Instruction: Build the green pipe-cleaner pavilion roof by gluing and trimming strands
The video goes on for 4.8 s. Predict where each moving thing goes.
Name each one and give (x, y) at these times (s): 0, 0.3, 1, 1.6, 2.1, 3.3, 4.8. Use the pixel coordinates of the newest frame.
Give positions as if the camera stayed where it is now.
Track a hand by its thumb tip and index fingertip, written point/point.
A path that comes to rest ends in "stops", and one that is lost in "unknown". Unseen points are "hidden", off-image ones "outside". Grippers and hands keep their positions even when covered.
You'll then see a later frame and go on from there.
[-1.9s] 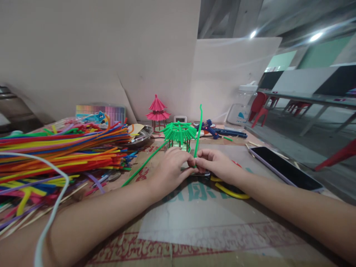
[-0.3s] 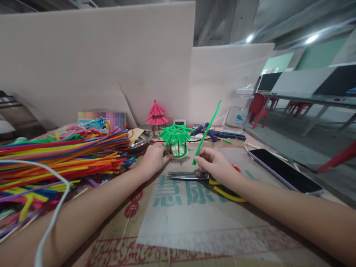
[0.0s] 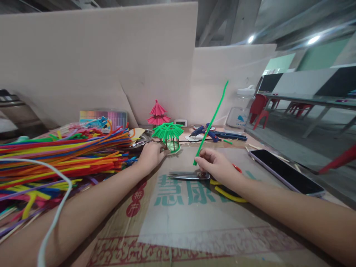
long green pipe cleaner: (213, 121) (208, 127) (211, 115) (210, 113) (199, 96) (210, 115) (191, 143)
scissors with red and yellow handles: (209, 177) (209, 177) (209, 177) (209, 177) (208, 177) (211, 161) (209, 156)
short green pipe-cleaner piece: hidden hidden hidden (190, 160) (185, 145) (183, 152) (180, 149)
left hand: (170, 151)/(166, 152) (173, 150)/(165, 154) (193, 164)/(193, 174) (194, 164)/(191, 171) (188, 152)/(183, 160) (185, 159)/(180, 168) (181, 157)/(174, 165)
right hand: (194, 159)/(198, 162) (193, 158)/(198, 162) (192, 162)/(197, 165) (196, 168)/(195, 165) (220, 181)/(201, 172) (208, 173)/(199, 165) (203, 167)/(204, 162)

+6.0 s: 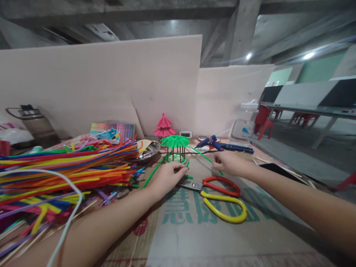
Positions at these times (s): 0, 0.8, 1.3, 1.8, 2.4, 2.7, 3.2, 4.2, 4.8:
long green pipe cleaner: (204, 156) (194, 141) (271, 197) (217, 141) (218, 139) (208, 142) (219, 142) (236, 144) (206, 134)
short green pipe-cleaner piece: (187, 165) (195, 171) (198, 176) (195, 170) (196, 173) (195, 171) (195, 175) (195, 173) (191, 168)
left hand: (187, 169)/(188, 172) (196, 177)/(193, 183) (197, 179)/(196, 180) (194, 174)/(192, 183) (197, 177)/(194, 185) (196, 175)/(193, 184) (195, 172)/(194, 182) (197, 178)/(197, 184) (194, 173)/(194, 180)
right hand: (214, 165)/(216, 166) (196, 166)/(200, 166) (201, 172)/(200, 174) (196, 167)/(198, 169) (195, 168)/(198, 171) (195, 167)/(197, 172) (195, 169)/(200, 174) (196, 168)/(198, 173) (220, 200)/(208, 186)

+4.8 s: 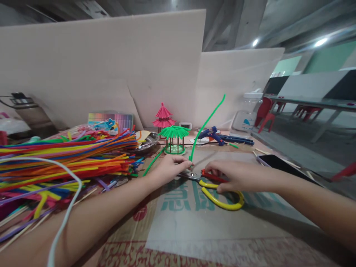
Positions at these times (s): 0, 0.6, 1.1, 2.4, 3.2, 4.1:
long green pipe cleaner: (206, 124) (216, 115) (201, 124) (213, 122) (212, 121) (189, 150)
scissors with red and yellow handles: (201, 180) (220, 157) hidden (221, 164) (221, 164) (222, 158)
right hand: (217, 189)/(206, 176) (215, 167)/(213, 159) unknown

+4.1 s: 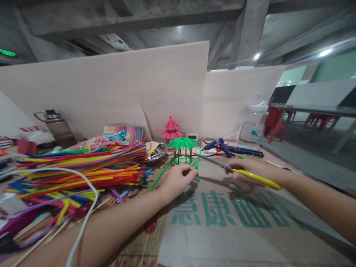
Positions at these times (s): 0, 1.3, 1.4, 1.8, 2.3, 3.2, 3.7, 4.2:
long green pipe cleaner: (197, 161) (201, 150) (201, 149) (207, 145) (200, 139) (205, 138) (207, 139) (209, 141)
scissors with red and yellow handles: (231, 170) (224, 199) stops
short green pipe-cleaner piece: (196, 168) (192, 164) (192, 164) (193, 166) (201, 172) (201, 173) stops
left hand: (197, 171)/(197, 179) (191, 167)/(191, 165) (191, 167)/(191, 166) (195, 170)/(195, 170) (203, 174)/(203, 179) (203, 178)/(204, 180) (204, 177)/(203, 185) (204, 177)/(203, 186)
right hand: (229, 177)/(229, 176) (204, 161)/(200, 163) (203, 162)/(200, 163) (207, 156)/(211, 156) (202, 169)/(206, 170) stops

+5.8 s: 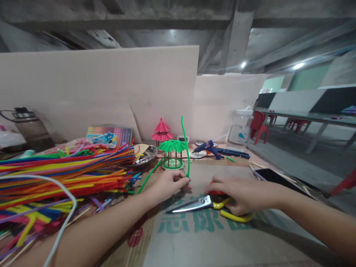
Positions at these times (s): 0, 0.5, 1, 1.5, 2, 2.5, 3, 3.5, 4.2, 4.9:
long green pipe cleaner: (186, 146) (184, 145) (186, 143) (186, 145) (186, 145) (192, 151) (189, 150) (189, 150) (188, 148) (207, 155)
scissors with red and yellow handles: (212, 202) (234, 169) (230, 175) (226, 180) (225, 180) (225, 180) (224, 178) (219, 197) (215, 200) (215, 200)
short green pipe-cleaner piece: (187, 176) (187, 175) (188, 175) (188, 175) (188, 174) (188, 173) (186, 172) (181, 167) (184, 168) (187, 172)
left hand: (194, 179)/(188, 185) (192, 178)/(188, 184) (191, 180)/(190, 185) (192, 179)/(190, 184) (192, 179)/(190, 184) (193, 177)/(189, 184) (189, 175)/(187, 182) (180, 170)/(183, 164) (185, 172)/(184, 175) unknown
right hand: (232, 208)/(207, 199) (231, 179)/(221, 169) unknown

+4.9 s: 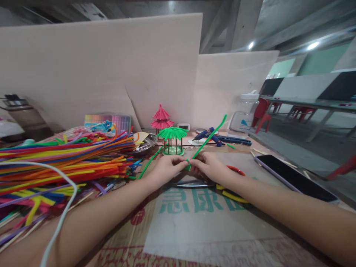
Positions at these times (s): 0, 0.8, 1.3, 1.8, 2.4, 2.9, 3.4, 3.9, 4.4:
green pipe-cleaner pavilion: (173, 139) (173, 139) (173, 139) (175, 140) (182, 149) stops
long green pipe cleaner: (207, 141) (209, 138) (207, 132) (213, 140) (221, 150) stops
right hand: (188, 161)/(191, 166) (191, 158)/(195, 161) (208, 150)/(211, 152) unknown

